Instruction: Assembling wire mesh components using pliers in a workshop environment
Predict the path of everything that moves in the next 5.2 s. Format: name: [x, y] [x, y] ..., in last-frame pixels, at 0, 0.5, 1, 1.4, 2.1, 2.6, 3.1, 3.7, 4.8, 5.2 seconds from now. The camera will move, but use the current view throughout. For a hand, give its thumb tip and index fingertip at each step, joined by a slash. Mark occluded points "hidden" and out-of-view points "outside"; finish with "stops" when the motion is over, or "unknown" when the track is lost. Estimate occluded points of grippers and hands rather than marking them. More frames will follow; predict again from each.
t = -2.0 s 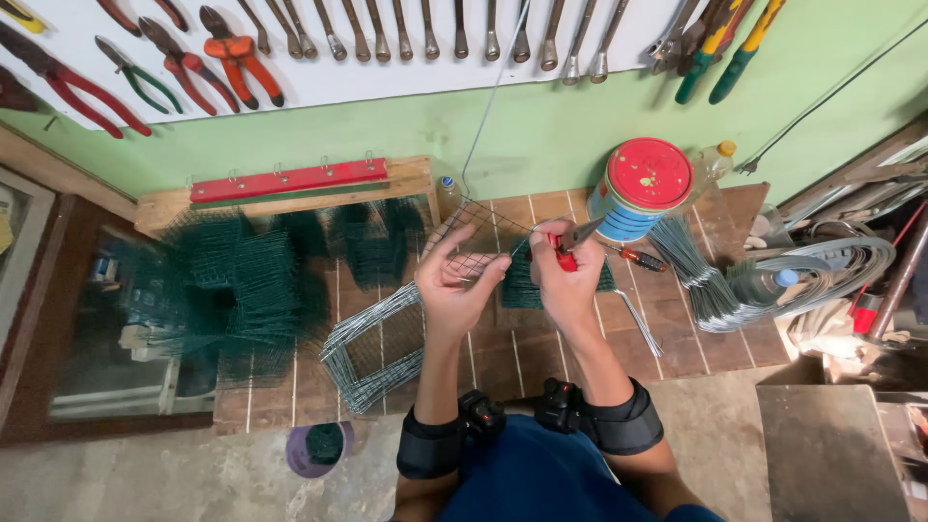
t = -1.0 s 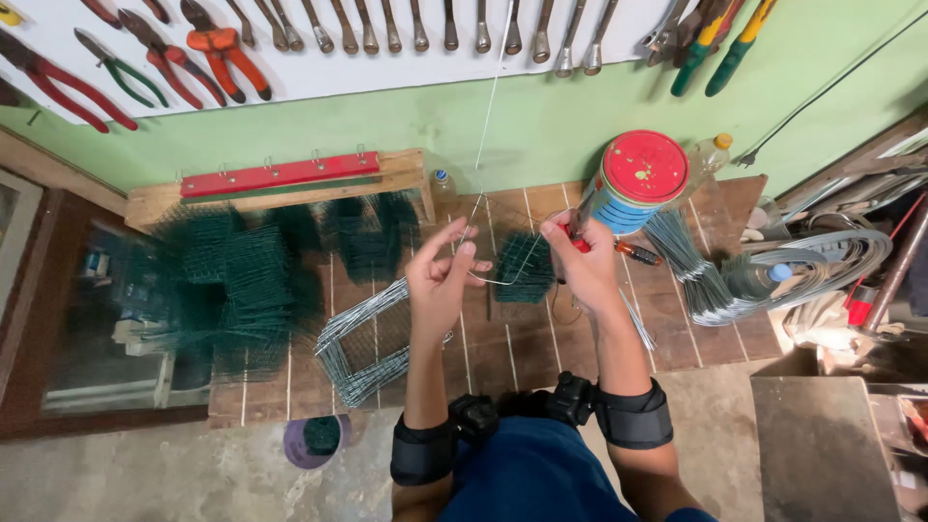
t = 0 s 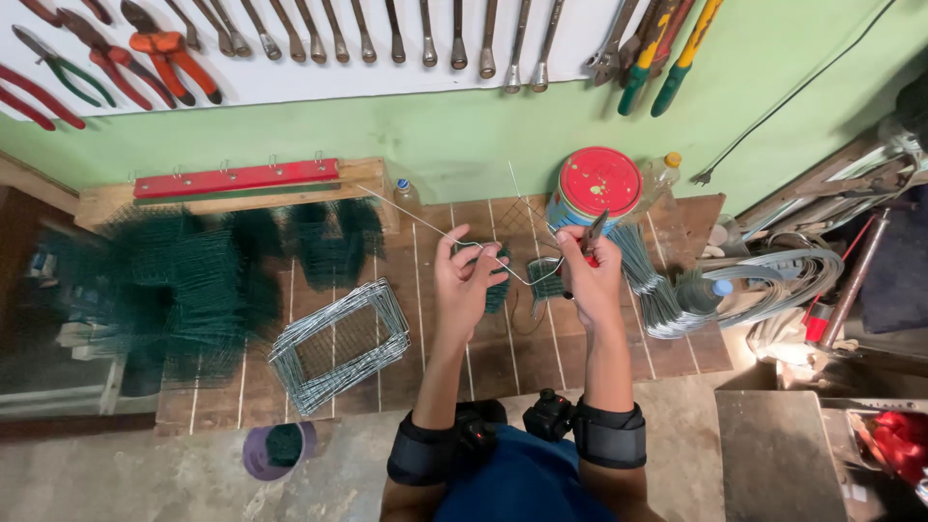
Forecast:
wire mesh panel with bent wire frame: [522, 236] [539, 239] [535, 227] [532, 223] [532, 223] [531, 221] [529, 224] [510, 214] stops
red-handled pliers: [590, 245] [606, 249] [597, 247] [584, 247] [586, 246] [587, 247] [586, 248] [568, 270] [579, 272] [572, 258]
left hand: [491, 251]/[469, 228] [513, 259]/[505, 237] [503, 254]/[495, 237] [503, 250]/[496, 235] [511, 249]/[500, 229] [514, 249]/[501, 227] [517, 254]/[501, 231] [502, 248]/[482, 228] stops
right hand: [563, 236]/[559, 237] [585, 228]/[583, 234] [578, 234]/[576, 226] [554, 244]/[563, 217] [557, 242]/[567, 207] [557, 242]/[568, 204] [556, 244]/[565, 206] [540, 259]/[544, 249] [551, 252]/[566, 250] [543, 252]/[538, 244]

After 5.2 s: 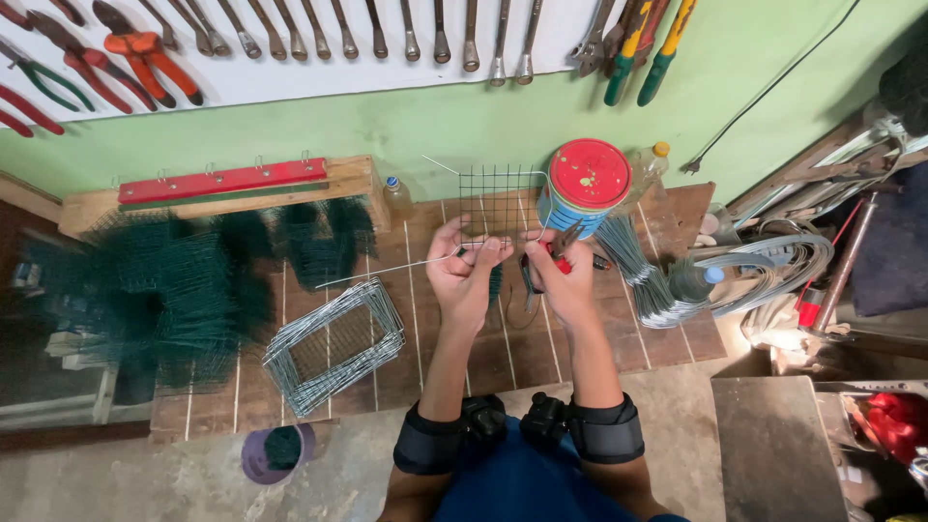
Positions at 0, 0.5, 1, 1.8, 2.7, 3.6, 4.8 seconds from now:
wire mesh panel with bent wire frame: [497, 204] [492, 202] [482, 211] [443, 203] [424, 212] [432, 210] [447, 237]
red-handled pliers: [561, 251] [555, 245] [547, 245] [494, 243] [472, 240] [492, 237] [478, 287]
left hand: [493, 243]/[472, 218] [492, 240]/[468, 217] [503, 238]/[478, 235] [466, 236]/[439, 236] [452, 240]/[423, 227] [455, 241]/[428, 236] [464, 251]/[437, 249]
right hand: [532, 245]/[527, 237] [530, 239]/[526, 234] [519, 236]/[518, 233] [484, 243]/[481, 229] [462, 239]/[461, 231] [474, 245]/[487, 225] [486, 254]/[473, 288]

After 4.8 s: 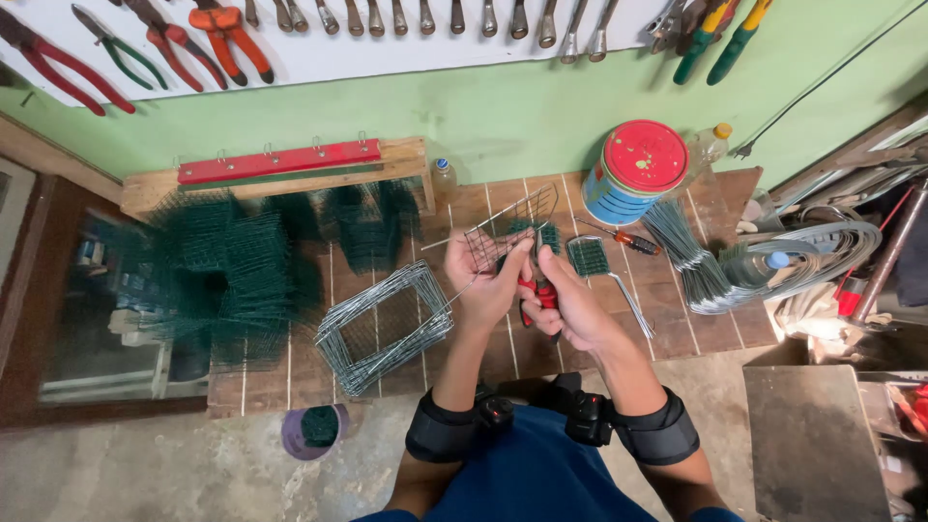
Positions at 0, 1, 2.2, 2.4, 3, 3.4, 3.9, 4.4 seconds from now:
wire mesh panel with bent wire frame: [508, 228] [500, 211] [515, 212] [516, 208] [527, 209] [520, 226] [500, 197] [507, 198]
red-handled pliers: [538, 280] [550, 251] [576, 248] [576, 250] [608, 215] [568, 235] [563, 244] [570, 253]
left hand: [525, 243]/[496, 240] [523, 246]/[490, 227] [532, 251]/[504, 231] [527, 247]/[500, 226] [520, 239]/[505, 216] [511, 233]/[506, 208] [517, 237]/[497, 205] [516, 238]/[497, 207]
right hand: [548, 247]/[532, 280] [541, 251]/[545, 247] [554, 247]/[569, 235] [549, 255]/[565, 238] [586, 202]/[576, 199] [561, 239]/[542, 214] [560, 255]/[541, 230] [561, 262]/[544, 238]

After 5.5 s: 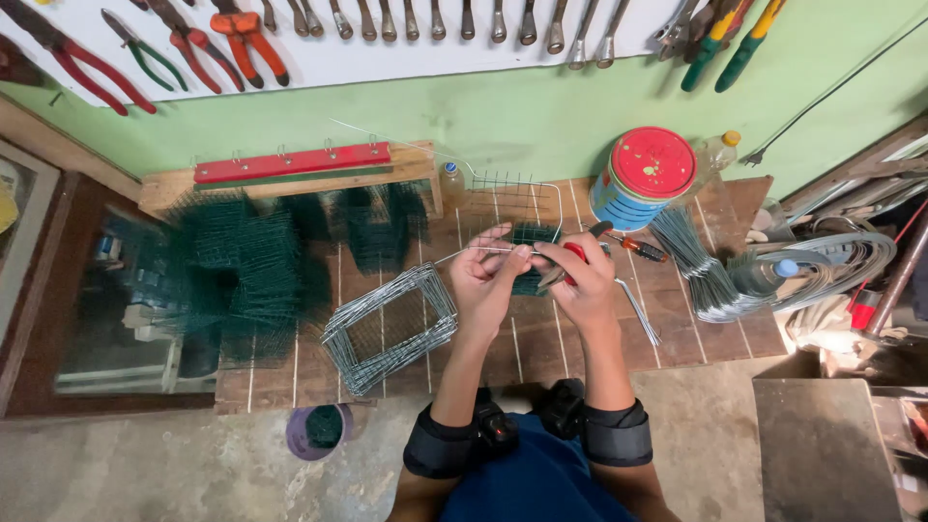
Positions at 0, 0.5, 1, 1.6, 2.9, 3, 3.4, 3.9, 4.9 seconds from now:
wire mesh panel with bent wire frame: [509, 212] [520, 212] [513, 214] [484, 205] stops
red-handled pliers: [568, 258] [577, 262] [571, 250] [527, 248] stops
left hand: [521, 251]/[509, 228] [524, 250]/[519, 235] [525, 250]/[516, 227] [506, 236]/[491, 216] [502, 231]/[486, 214] [502, 232]/[486, 214] [503, 236]/[483, 217] [503, 235]/[486, 217] [497, 239]/[470, 211]
right hand: [535, 261]/[542, 243] [535, 257]/[549, 244] [540, 247]/[549, 254] [526, 252]/[517, 251] [523, 245]/[522, 252] [523, 246]/[523, 253] [522, 248]/[527, 260] [521, 248]/[519, 267] [520, 252]/[523, 256]

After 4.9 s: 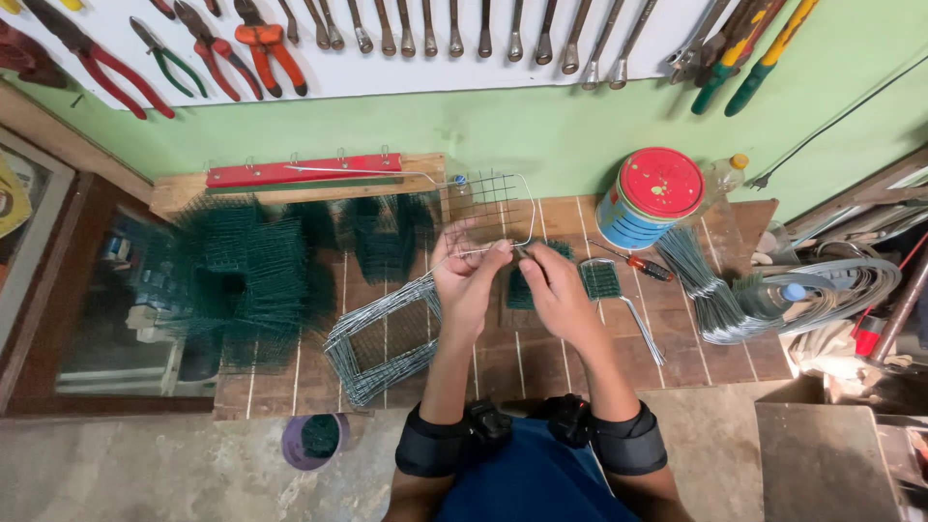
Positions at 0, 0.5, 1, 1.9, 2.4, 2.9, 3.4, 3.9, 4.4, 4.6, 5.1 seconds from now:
wire mesh panel with bent wire frame: [486, 212] [497, 216] [496, 218] [502, 225] [504, 226] [507, 230] [504, 228] [507, 233] [504, 252] [502, 249] [495, 221]
red-handled pliers: [525, 252] [543, 249] [530, 253] [541, 262] [548, 264] [548, 267] [559, 251] [546, 258] [535, 256] [531, 256] [556, 247]
left hand: [502, 246]/[476, 218] [506, 250]/[495, 223] [508, 253]/[497, 236] [521, 259]/[511, 241] [525, 262]/[512, 244] [520, 266]/[509, 250] [525, 265]/[513, 249] [527, 265]/[514, 256] [519, 264]/[514, 253] [516, 261]/[509, 254] [509, 257]/[498, 243]
right hand: [525, 259]/[527, 264] [524, 260]/[537, 246] [522, 257]/[530, 262] [538, 268]/[529, 257] [553, 273]/[538, 256] [533, 273]/[533, 255] [531, 264]/[546, 239] [535, 257]/[540, 249] [531, 260]/[527, 269] [529, 260]/[524, 276] [532, 269]/[538, 236]

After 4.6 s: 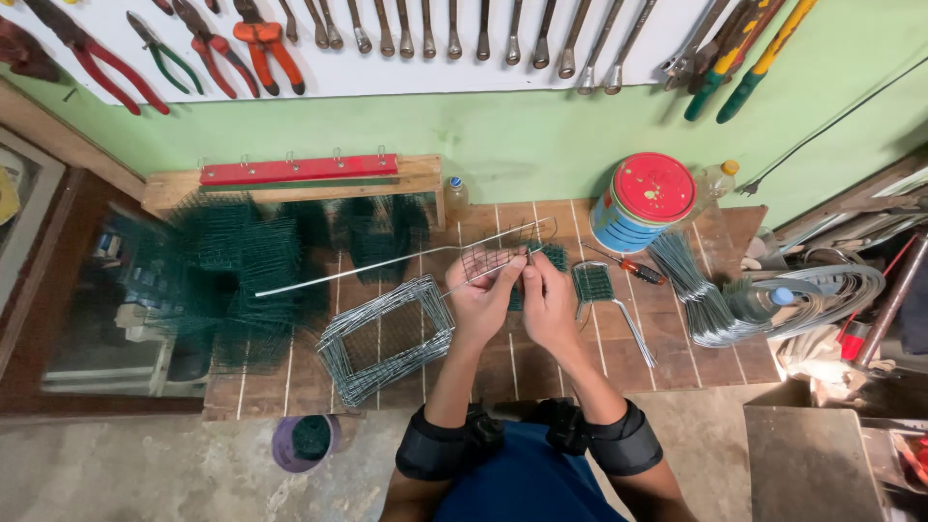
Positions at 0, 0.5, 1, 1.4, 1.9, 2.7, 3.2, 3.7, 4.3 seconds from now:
wire mesh panel with bent wire frame: [502, 249] [495, 222] [505, 222] [513, 225] [520, 226] [513, 224] [508, 214] [532, 241] [534, 191]
red-handled pliers: [531, 257] [556, 248] [569, 241] [574, 242] [577, 246] [560, 256] [597, 271] [596, 215] [608, 243]
left hand: [516, 261]/[508, 255] [508, 257]/[498, 243] [514, 259]/[507, 244] [520, 261]/[515, 249] [526, 262]/[520, 249] [529, 261]/[523, 249] [515, 250]/[502, 221] [507, 253]/[517, 222] [526, 223]/[481, 172]
right hand: [529, 261]/[524, 277] [531, 270]/[538, 237] [540, 274]/[555, 255] [542, 273]/[555, 244] [545, 275]/[559, 250] [539, 266]/[556, 258] [579, 261]/[595, 258] [572, 205]/[578, 180] [591, 225]/[580, 234]

